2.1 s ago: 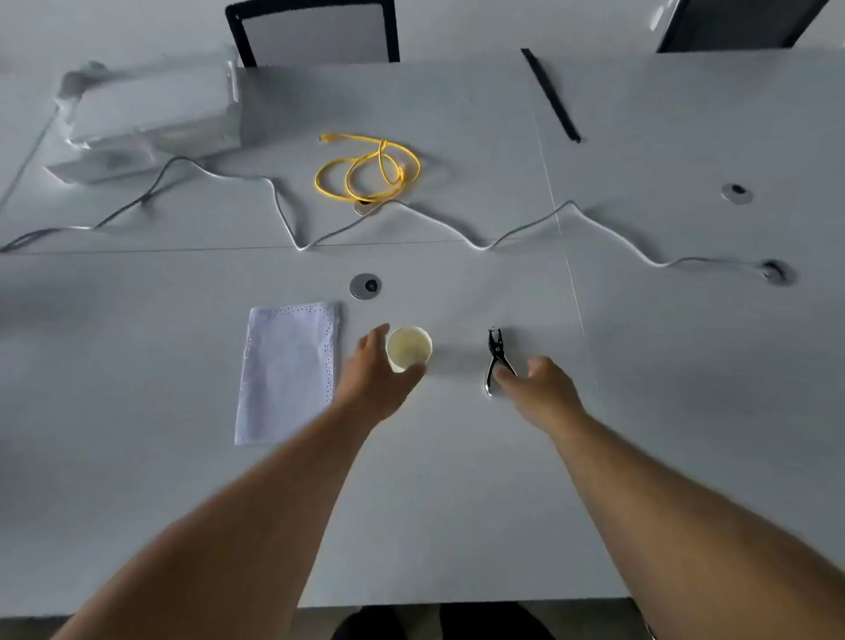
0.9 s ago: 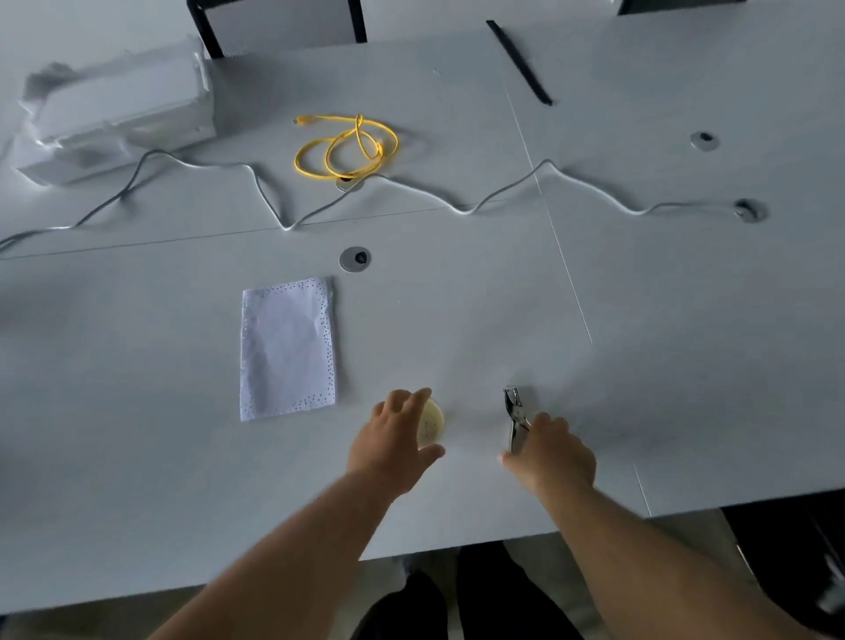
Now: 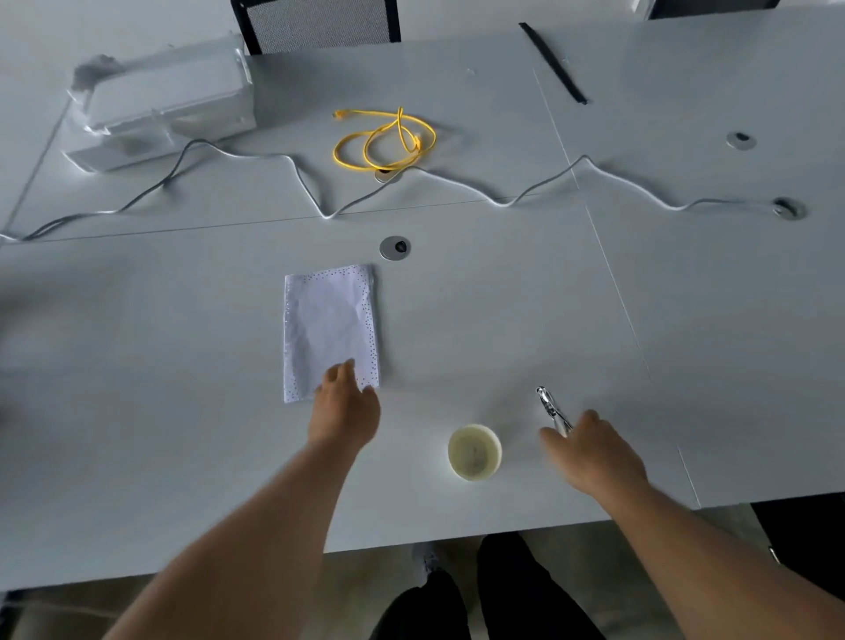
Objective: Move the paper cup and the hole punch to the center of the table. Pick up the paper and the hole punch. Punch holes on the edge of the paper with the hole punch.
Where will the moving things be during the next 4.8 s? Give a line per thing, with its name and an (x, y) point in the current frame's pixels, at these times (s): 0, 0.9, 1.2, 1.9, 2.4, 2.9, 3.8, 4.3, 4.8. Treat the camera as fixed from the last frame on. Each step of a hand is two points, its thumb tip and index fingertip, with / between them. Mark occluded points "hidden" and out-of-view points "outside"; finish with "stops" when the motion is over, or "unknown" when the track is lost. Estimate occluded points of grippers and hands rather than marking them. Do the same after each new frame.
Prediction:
metal plier hole punch: (556, 413) (551, 377) (521, 315) (520, 282) (540, 305) (609, 443) (545, 539) (532, 538) (522, 525)
paper sheet with punched edges: (330, 331) (355, 345) (376, 292) (438, 283) (459, 276) (475, 358) (456, 377) (464, 379) (457, 374)
left hand: (364, 387)/(345, 360) (325, 385)/(318, 388) (360, 340)/(351, 334) (412, 324)/(427, 320) (421, 324)/(443, 339) (451, 454)/(462, 465) (455, 492)/(451, 476) (458, 496)/(456, 474) (456, 487)/(450, 457)
right hand: (549, 428)/(578, 435) (544, 394)/(569, 404) (503, 352)/(514, 349) (513, 318)/(521, 312) (527, 330)/(536, 344) (571, 460)/(574, 455) (538, 571)/(524, 546) (521, 557)/(522, 560) (513, 550)/(529, 544)

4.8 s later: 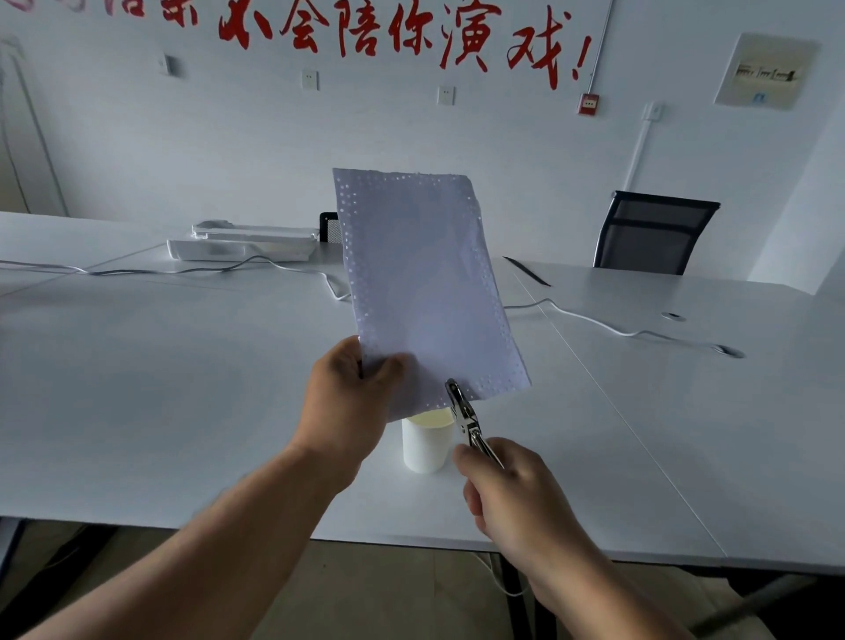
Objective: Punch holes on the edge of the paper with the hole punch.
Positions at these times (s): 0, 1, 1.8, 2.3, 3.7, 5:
metal plier hole punch: (471, 428) (466, 428) (447, 405) (446, 408) (443, 411) (467, 433)
paper sheet with punched edges: (422, 289) (410, 302) (408, 302) (407, 308) (413, 312) (403, 313)
left hand: (403, 358)/(402, 362) (391, 372)/(396, 368) (386, 375)/(390, 375) (387, 379)/(400, 375) (392, 382)/(396, 386) (388, 383)/(401, 375)
right hand: (459, 450)/(482, 486) (459, 402)/(455, 455) (452, 406)/(456, 461) (451, 410)/(455, 462) (447, 413)/(450, 466) (467, 427)/(456, 467)

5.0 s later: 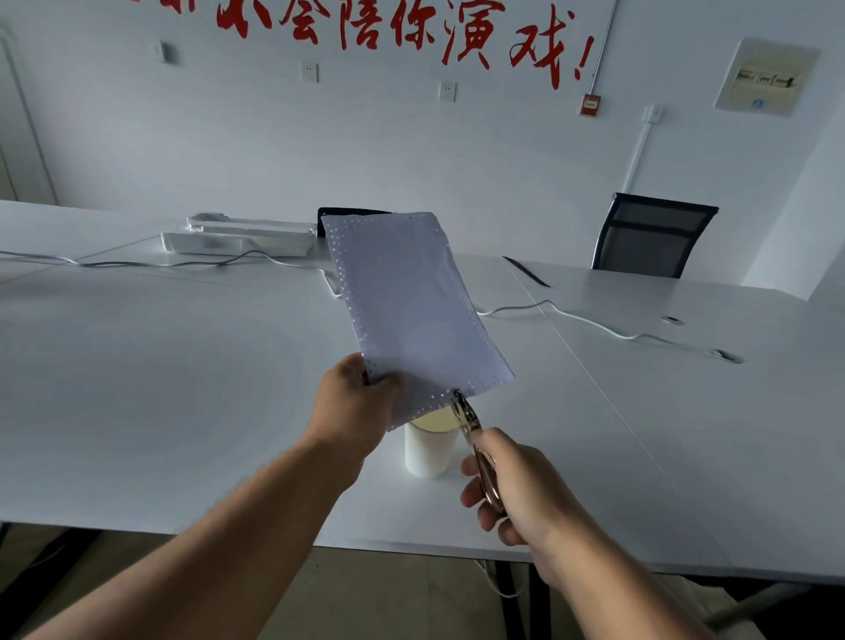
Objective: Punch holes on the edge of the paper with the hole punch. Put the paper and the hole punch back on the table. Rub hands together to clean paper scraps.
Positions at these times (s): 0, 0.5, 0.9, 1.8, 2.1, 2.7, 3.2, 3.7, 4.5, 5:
metal plier hole punch: (475, 439) (476, 429) (469, 430) (569, 436) (566, 441) (576, 453) stops
paper sheet with punched edges: (409, 314) (394, 295) (369, 283) (272, 388) (276, 392) (259, 401) stops
left hand: (392, 385)/(405, 377) (376, 370)/(381, 373) (347, 359)/(355, 356) (208, 409)/(208, 390) (209, 411)/(197, 383) (416, 546)/(415, 572) (375, 510)/(430, 564) (371, 512)/(416, 562) (397, 507)/(442, 573) (398, 506)/(447, 563)
right hand: (474, 432)/(461, 473) (483, 443)/(503, 475) (470, 435)/(490, 438) (563, 449)/(588, 462) (560, 446)/(590, 462) (456, 485)/(468, 446) (403, 548)/(379, 547) (384, 626)/(345, 585) (472, 494)/(449, 478) (435, 533)/(410, 516)

